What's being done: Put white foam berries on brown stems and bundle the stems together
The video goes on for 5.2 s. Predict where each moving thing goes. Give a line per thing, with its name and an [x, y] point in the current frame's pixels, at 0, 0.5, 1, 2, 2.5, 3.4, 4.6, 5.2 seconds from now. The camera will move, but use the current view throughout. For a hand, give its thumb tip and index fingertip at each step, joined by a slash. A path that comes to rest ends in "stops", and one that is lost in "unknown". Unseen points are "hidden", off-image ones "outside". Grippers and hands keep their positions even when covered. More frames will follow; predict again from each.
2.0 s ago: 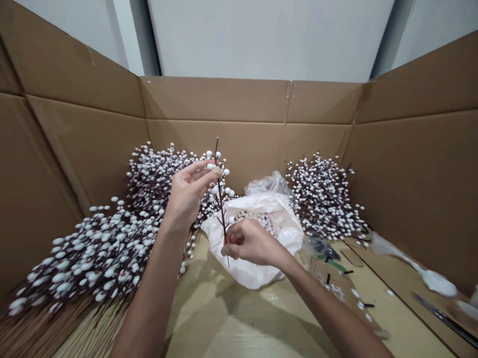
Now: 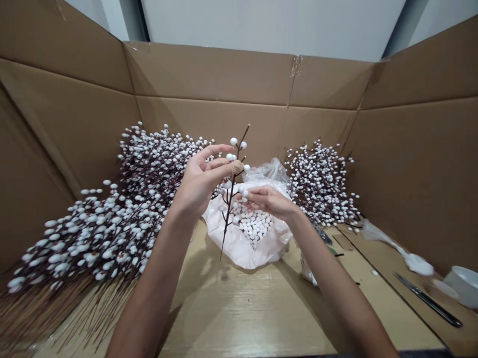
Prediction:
brown stem with white berries: [231, 193] [242, 200] [249, 204] [245, 204] [242, 205] [239, 211] [239, 223] [240, 223]
white foam berry: hidden [280, 162] [278, 168] [268, 175] [266, 174] hidden hidden hidden
left hand: [244, 166]/[237, 151] [259, 172]/[236, 154] [271, 182]/[242, 159] [269, 180]/[231, 159] [269, 180]/[237, 158] [250, 171]/[230, 149] [254, 176]/[235, 150] [274, 186]/[254, 161]
right hand: [244, 197]/[240, 201] [279, 162]/[277, 160] [281, 165]/[279, 169] [269, 171]/[269, 174] [268, 170]/[267, 173] [251, 190]/[247, 186] [245, 202]/[241, 199] [287, 178]/[285, 170]

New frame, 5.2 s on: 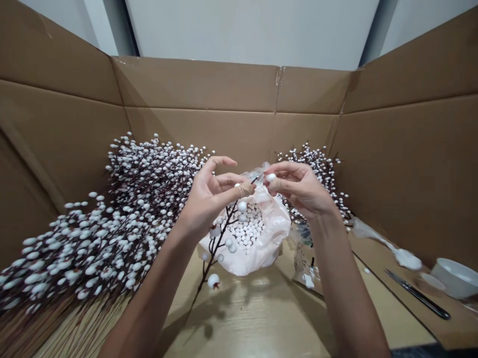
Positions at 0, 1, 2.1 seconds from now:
white foam berry: [270, 178] [261, 179] [250, 184]
left hand: [254, 189]/[235, 166] [257, 189]/[231, 168] [254, 187]/[218, 170]
right hand: [267, 182]/[266, 174] [262, 171]/[262, 177] [249, 178]/[254, 183]

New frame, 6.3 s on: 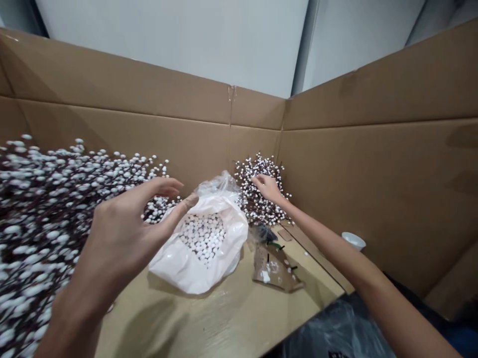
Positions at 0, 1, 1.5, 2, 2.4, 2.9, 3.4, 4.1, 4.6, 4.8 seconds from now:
brown stem with white berries: hidden hidden hidden hidden hidden [266, 159] [231, 173] [215, 222] [207, 230] [208, 231]
white foam berry: hidden hidden hidden hidden hidden [269, 144] [238, 132] [216, 171] [205, 183] [205, 186]
left hand: [193, 200]/[183, 193] [201, 203]/[195, 194] [209, 204]/[201, 200] [214, 202]/[204, 199] [210, 203]/[201, 201] [206, 204]/[197, 210] [234, 223]/[233, 219] [222, 279]/[217, 293] [223, 281]/[214, 299] [223, 280]/[216, 300]
right hand: [253, 178]/[252, 183] [282, 169]/[282, 169] [258, 166]/[259, 167] [262, 164]/[264, 165] unknown

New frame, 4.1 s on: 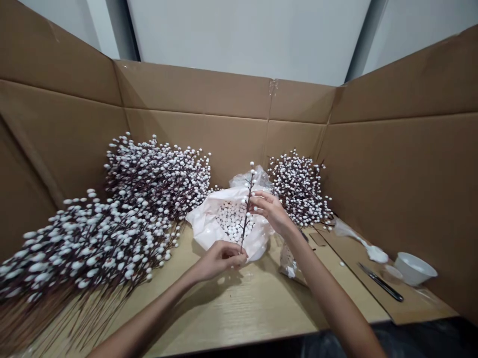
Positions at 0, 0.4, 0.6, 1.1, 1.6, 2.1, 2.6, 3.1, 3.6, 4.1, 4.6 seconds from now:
brown stem with white berries: [247, 209] [240, 215] [240, 216] [242, 216] [241, 216] [241, 217] [244, 217] [258, 222] [253, 261] [251, 312] [274, 290]
white foam berry: [252, 164] [241, 174] [241, 176] [244, 177] [244, 175] [244, 175] [248, 176] [252, 184] [259, 199] [278, 236] hidden
left hand: [250, 258]/[244, 269] [250, 261]/[241, 273] [250, 260]/[242, 275] [250, 262]/[244, 275] [249, 263]/[242, 276] [249, 262]/[243, 274] [248, 263]/[243, 275] [247, 277]/[245, 285] [272, 217]/[275, 232] [280, 248]/[272, 284] [288, 244]/[295, 251]
right hand: [251, 200]/[252, 196] [257, 213]/[255, 211] [257, 216]/[256, 218] [254, 218]/[251, 221] [249, 222]/[247, 227] [248, 223]/[247, 228] [252, 219]/[249, 222] [274, 179]/[272, 183] [264, 196]/[267, 207] [283, 224]/[285, 233] [291, 221]/[289, 233]

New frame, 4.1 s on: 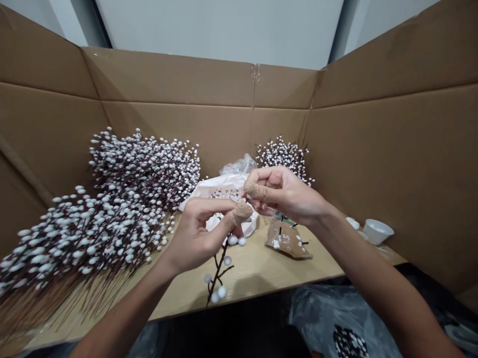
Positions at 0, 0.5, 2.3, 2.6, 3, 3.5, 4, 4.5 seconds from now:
brown stem with white berries: [223, 254] [242, 239] [244, 246] [241, 242] [237, 237] [234, 233] [213, 212] [236, 187]
white foam berry: [243, 200] hidden [323, 176] hidden hidden hidden hidden hidden
left hand: [248, 210]/[243, 239] [255, 207]/[261, 213] [243, 217]/[251, 230] unknown
right hand: [246, 189]/[251, 199] [251, 186]/[255, 199] [322, 173]/[317, 173] [338, 184]/[340, 189] [382, 224]/[378, 224] [316, 214]/[313, 218] [211, 248]/[221, 259] [229, 215]/[236, 227]

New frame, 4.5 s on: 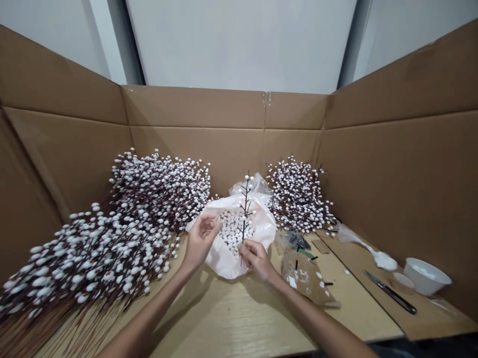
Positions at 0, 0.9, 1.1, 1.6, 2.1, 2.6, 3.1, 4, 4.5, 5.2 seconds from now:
brown stem with white berries: [246, 211] [244, 217] [241, 218] [241, 220] [241, 220] [241, 220] [238, 219] [241, 218] [234, 217] [241, 223]
left hand: [222, 224]/[215, 220] [237, 262]/[234, 257] [237, 264]/[236, 254] [237, 266]/[237, 254] [235, 265]/[235, 251] [234, 266]/[233, 251] [242, 267]/[238, 253] [241, 271]/[238, 275] [241, 271]/[237, 268] [246, 277]/[240, 276]
right hand: [237, 244]/[244, 257] [237, 248]/[244, 261] [236, 250]/[244, 263] [236, 250]/[243, 264] [235, 251]/[242, 264] [235, 251]/[243, 265] [235, 251]/[240, 265] [231, 261]/[234, 274] [280, 264]/[272, 258] [332, 284]/[331, 286]

